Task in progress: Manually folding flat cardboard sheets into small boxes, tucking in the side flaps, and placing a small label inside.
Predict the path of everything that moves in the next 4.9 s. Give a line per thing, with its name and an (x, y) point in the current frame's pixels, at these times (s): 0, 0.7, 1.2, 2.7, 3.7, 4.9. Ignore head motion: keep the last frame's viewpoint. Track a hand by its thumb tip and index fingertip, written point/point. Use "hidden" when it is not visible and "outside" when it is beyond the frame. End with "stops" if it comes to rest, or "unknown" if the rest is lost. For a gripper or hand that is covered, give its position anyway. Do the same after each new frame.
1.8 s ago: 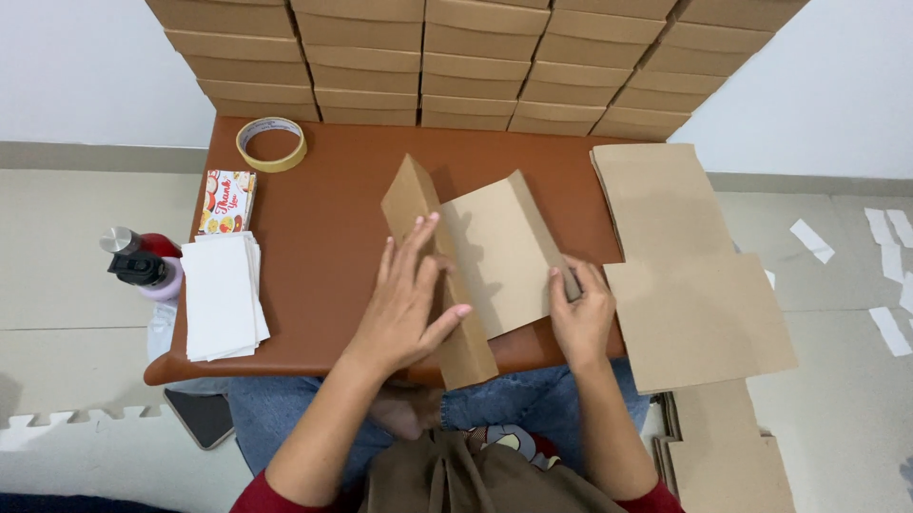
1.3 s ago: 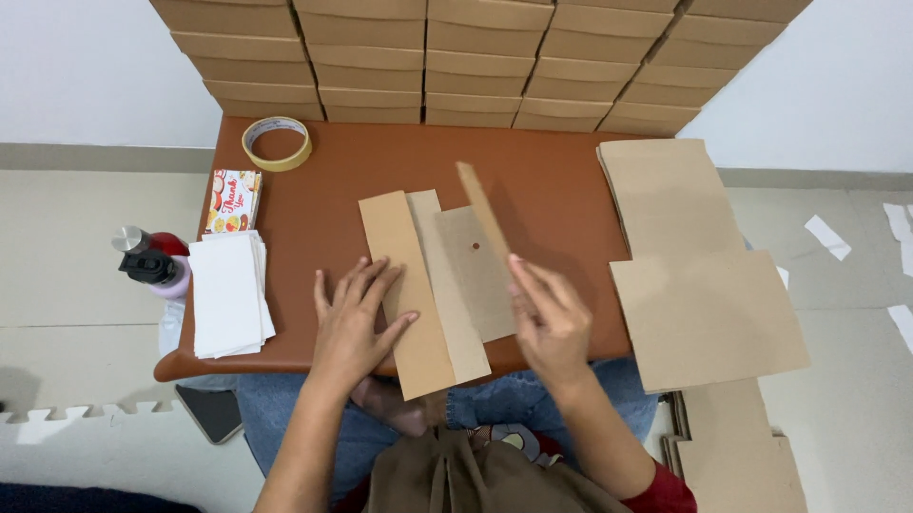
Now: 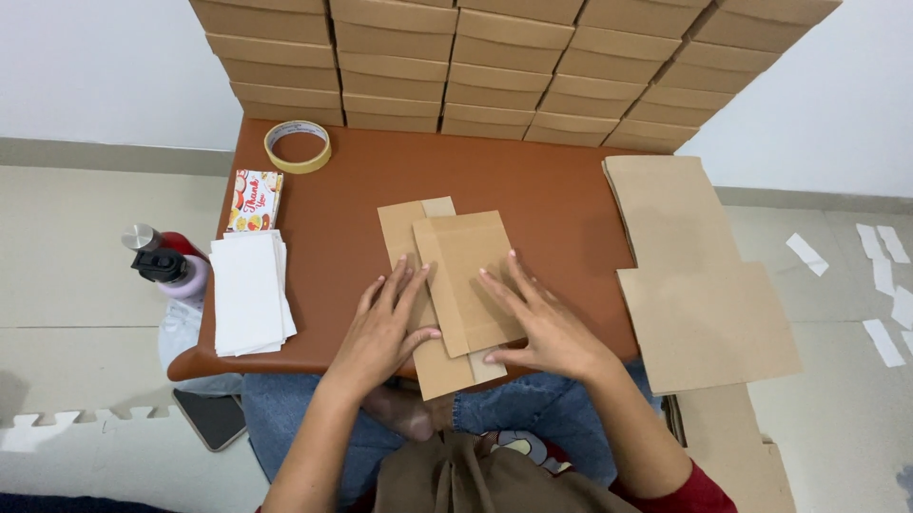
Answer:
brown cardboard box blank: (454, 289) (464, 204) (468, 217) (465, 218) (471, 212) (469, 244)
left hand: (439, 331)/(426, 265) (483, 324)/(487, 278) (451, 298)/(460, 267) (423, 341)/(361, 308) (451, 321)/(371, 265) (464, 356)/(446, 310)
right hand: (492, 364)/(482, 275) (515, 152)/(532, 136) (563, 299)/(550, 278) (495, 326)/(501, 293) (509, 317)/(546, 276) (518, 353)/(553, 307)

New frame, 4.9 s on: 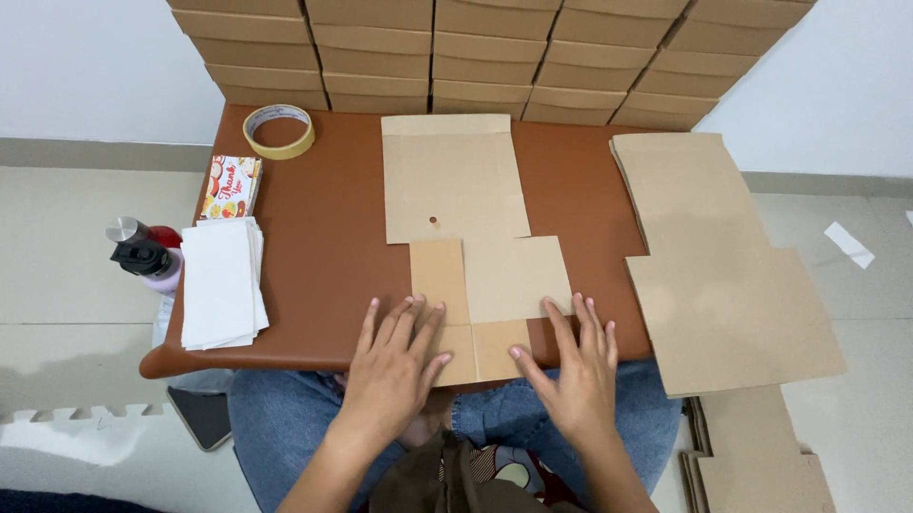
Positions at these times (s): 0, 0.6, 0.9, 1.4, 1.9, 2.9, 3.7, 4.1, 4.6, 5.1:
brown cardboard box blank: (459, 238) (461, 243) (459, 245) (461, 241) (457, 238) (457, 234) (458, 228) (465, 222) (453, 236) (434, 230)
left hand: (452, 355)/(434, 306) (460, 344)/(441, 293) (460, 338)/(433, 285) (458, 303)/(436, 278) (463, 299)/(429, 235) (425, 221)/(420, 178) (443, 177)/(415, 144) (427, 180)/(415, 141) (392, 201)/(358, 185) (449, 282)/(432, 242)
right hand: (511, 353)/(550, 305) (509, 356)/(548, 307) (506, 355)/(515, 300) (497, 279)/(496, 256) (497, 274)/(488, 232) (494, 221)/(488, 176) (450, 152)/(474, 131) (500, 188)/(512, 170) (588, 264)/(588, 266) (591, 318)/(597, 273)

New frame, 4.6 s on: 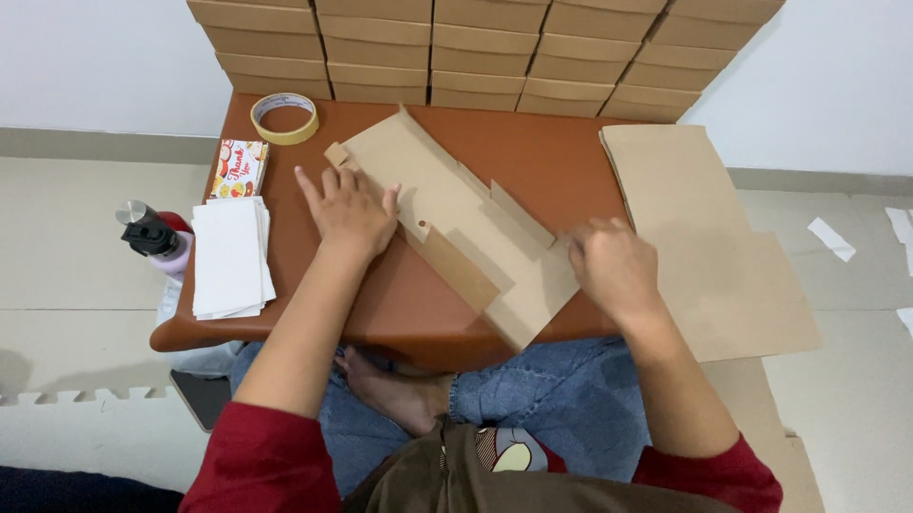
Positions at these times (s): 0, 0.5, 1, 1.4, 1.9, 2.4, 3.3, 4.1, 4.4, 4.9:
brown cardboard box blank: (448, 221) (431, 210) (439, 210) (437, 222) (431, 222) (429, 226) (423, 226) (411, 228) (417, 235) (431, 219)
left hand: (389, 189)/(355, 174) (445, 259)/(428, 222) (495, 285)/(496, 287) (506, 289)/(500, 298) (503, 301)/(497, 317) (502, 298)/(497, 316) (509, 297)/(509, 289) (392, 318)/(389, 329) (381, 290)/(360, 318) (493, 353)/(476, 308)
right hand: (577, 244)/(576, 246) (580, 292)/(585, 252) (571, 277)/(575, 278) (522, 275)/(520, 272) (520, 286)/(523, 288) (519, 288)/(523, 290) (516, 282)/(522, 284) (578, 269)/(536, 275) (563, 276)/(512, 283) (516, 310)/(500, 295)

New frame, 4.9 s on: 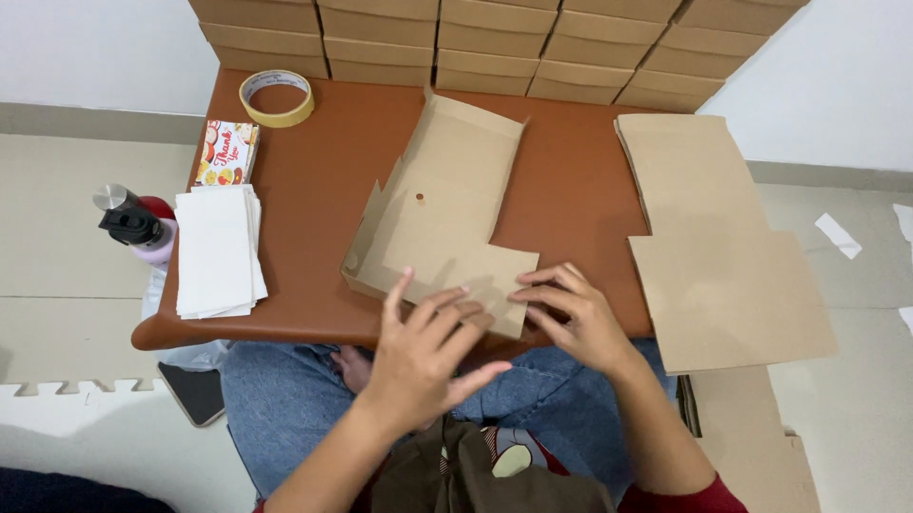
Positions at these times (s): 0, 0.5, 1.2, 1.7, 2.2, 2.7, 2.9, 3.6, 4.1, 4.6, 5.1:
brown cardboard box blank: (444, 217) (449, 218) (467, 228) stops
left hand: (506, 363)/(490, 316) (420, 325)/(420, 326) (436, 319)/(427, 317) (431, 315)/(419, 319) (431, 312)/(420, 314) (397, 326)/(390, 313) (397, 321)/(398, 311) (414, 307)/(414, 309) (435, 352)/(428, 310) (417, 336)/(422, 315) (420, 339)/(421, 325)
right hand: (529, 315)/(513, 299) (525, 313)/(516, 298) (465, 330)/(467, 339) (448, 335)/(456, 345) (436, 321)/(444, 334) (441, 320)/(440, 322) (438, 321)/(437, 324) (431, 318)/(440, 332) (441, 311)/(438, 316) stops

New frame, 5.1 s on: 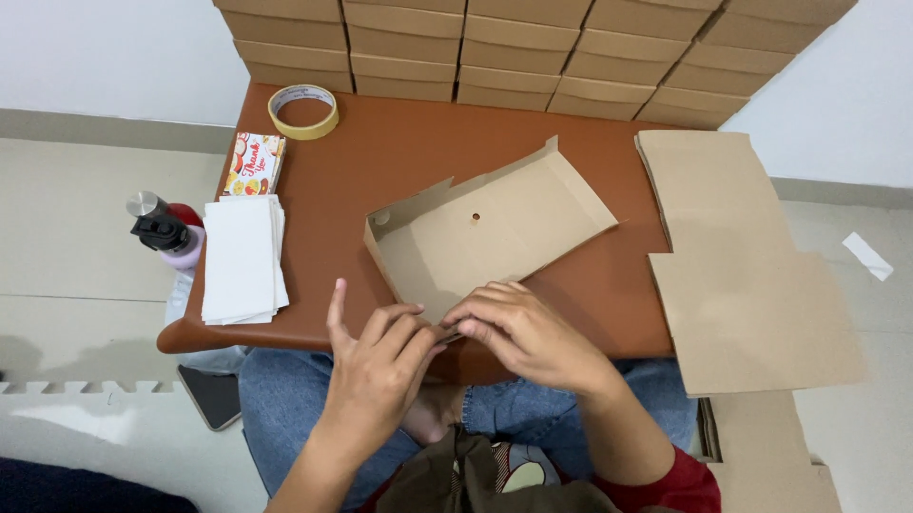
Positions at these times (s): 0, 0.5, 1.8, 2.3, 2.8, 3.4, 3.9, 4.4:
brown cardboard box blank: (481, 238) (479, 238) (475, 248) (470, 251) (468, 252) (462, 250) (474, 250) (463, 246)
left hand: (436, 347)/(437, 333) (434, 339)/(431, 328) (462, 315)/(462, 329) (453, 322)/(463, 329) (452, 322)/(462, 329) (453, 313)/(461, 314) (458, 314)/(465, 310) (462, 319)/(469, 298)
right hand: (459, 326)/(450, 324) (445, 318)/(435, 324) (489, 299)/(492, 295) (480, 304)/(486, 305) (481, 305)/(485, 304) (477, 306)/(482, 309) (480, 308)/(479, 316) (479, 305)/(477, 307)

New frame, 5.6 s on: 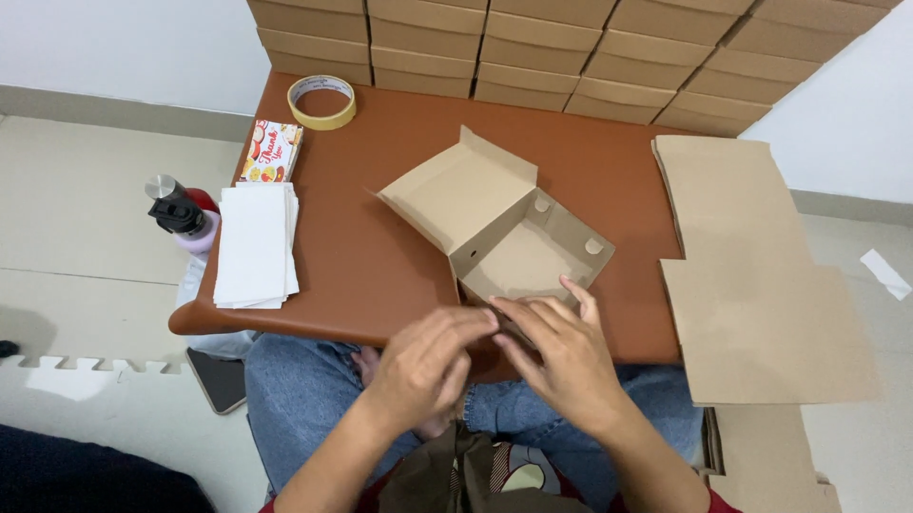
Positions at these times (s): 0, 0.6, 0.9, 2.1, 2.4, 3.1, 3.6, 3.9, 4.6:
brown cardboard box blank: (492, 235) (471, 240) (474, 247) (497, 249) (498, 250) (485, 247) (490, 250) stops
left hand: (461, 346)/(489, 323) (450, 288)/(446, 283) (453, 292)/(456, 291) (514, 305)/(503, 308) (512, 308)/(507, 309) (511, 328)/(509, 295) (481, 321)/(502, 275) (392, 352)/(394, 329) (410, 325)/(417, 323)
right hand: (500, 346)/(494, 298) (564, 319)/(562, 317) (559, 323)/(554, 322) (524, 323)/(530, 340) (525, 316)/(530, 333) (533, 318)/(532, 311) (527, 302)/(521, 301) (544, 297)/(533, 304) (463, 315)/(458, 326)

